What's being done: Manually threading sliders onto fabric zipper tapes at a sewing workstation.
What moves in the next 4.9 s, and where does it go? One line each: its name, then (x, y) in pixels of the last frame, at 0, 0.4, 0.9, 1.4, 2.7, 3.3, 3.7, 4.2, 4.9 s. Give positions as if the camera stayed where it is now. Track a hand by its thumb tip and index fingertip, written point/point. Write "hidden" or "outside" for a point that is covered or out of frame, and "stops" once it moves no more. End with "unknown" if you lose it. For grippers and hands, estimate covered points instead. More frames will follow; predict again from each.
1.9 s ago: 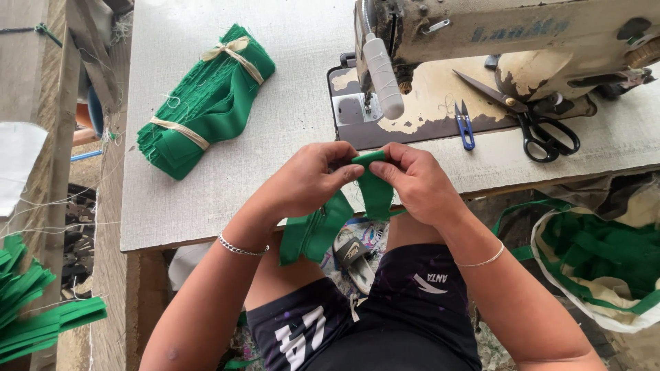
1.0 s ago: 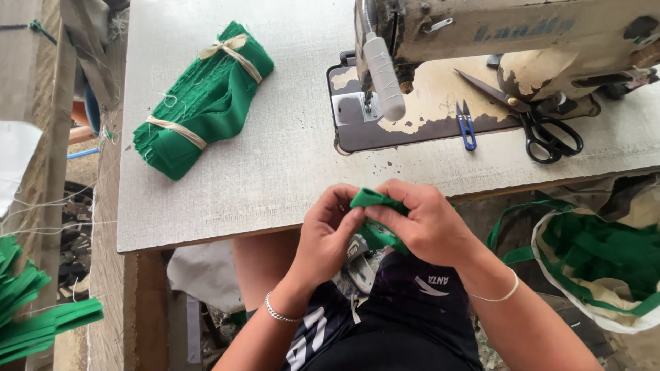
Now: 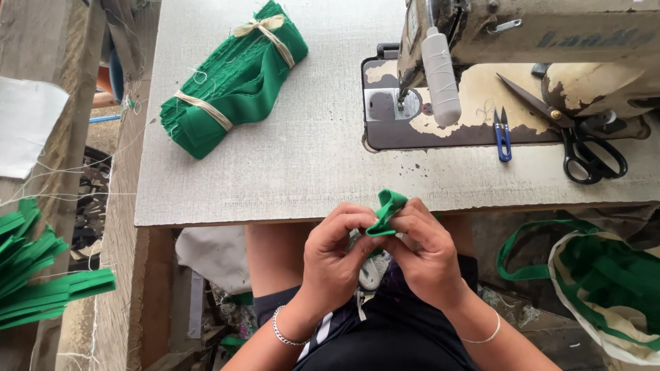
green fabric zipper tape: (385, 214) (389, 219) (389, 234) (382, 227) (382, 230) (381, 224) (377, 223) (387, 221) (385, 240)
left hand: (379, 234)/(376, 229) (381, 237)/(380, 232) (374, 237)/(376, 239) (365, 227)/(368, 230) (375, 232)/(369, 228) (368, 223)/(371, 227) (367, 222)/(371, 222) (377, 232)/(381, 218) (371, 236)/(378, 233)
right hand: (376, 235)/(377, 232) (377, 240)/(387, 247) (373, 271)/(411, 230) (379, 233)/(375, 227) (383, 232)/(369, 228) (380, 226)/(375, 230) (380, 224)/(372, 228) (387, 208)/(382, 217) (383, 243)/(386, 239)

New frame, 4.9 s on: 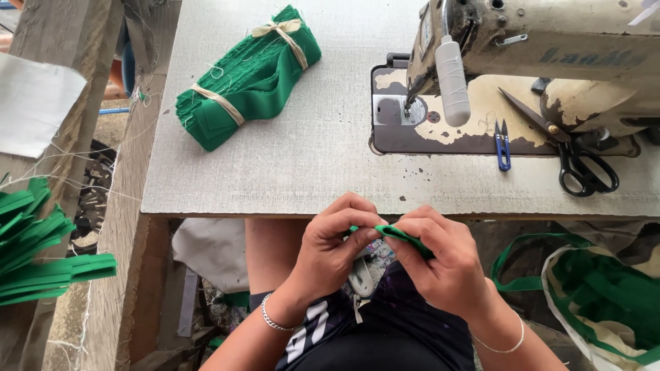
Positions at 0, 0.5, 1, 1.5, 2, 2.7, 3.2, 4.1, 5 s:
green fabric zipper tape: (392, 235) (388, 240) (392, 247) (391, 243) (392, 240) (387, 234) (383, 240) stops
left hand: (379, 230)/(385, 228) (375, 230)/(381, 236) (380, 243)/(385, 240) (384, 247)/(385, 236) (386, 245)/(383, 236) (377, 240)/(381, 235) (378, 243)/(370, 236) (375, 243)/(369, 236) (378, 245)/(384, 233)
right hand: (390, 237)/(393, 234) (385, 243)/(388, 240) (389, 242)/(395, 248) (390, 245)/(394, 242) (390, 241)/(393, 237) (390, 245)/(393, 244) (386, 246)/(388, 243) (385, 247)/(391, 251) (374, 241)/(378, 246)

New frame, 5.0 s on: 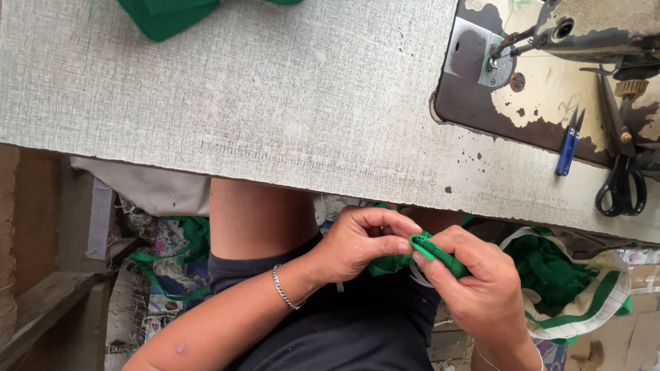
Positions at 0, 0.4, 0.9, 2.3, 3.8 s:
green fabric zipper tape: (418, 253) (417, 257) (415, 260) (450, 154) (410, 113)
left hand: (409, 248)/(417, 231) (409, 252)/(418, 246) (408, 253)/(414, 246) (496, 154)/(523, 141) (482, 182)/(472, 149)
right hand: (417, 254)/(422, 261) (416, 259)/(418, 261) (414, 263)/(417, 262) (479, 172)/(467, 178) (592, 161)/(610, 163)

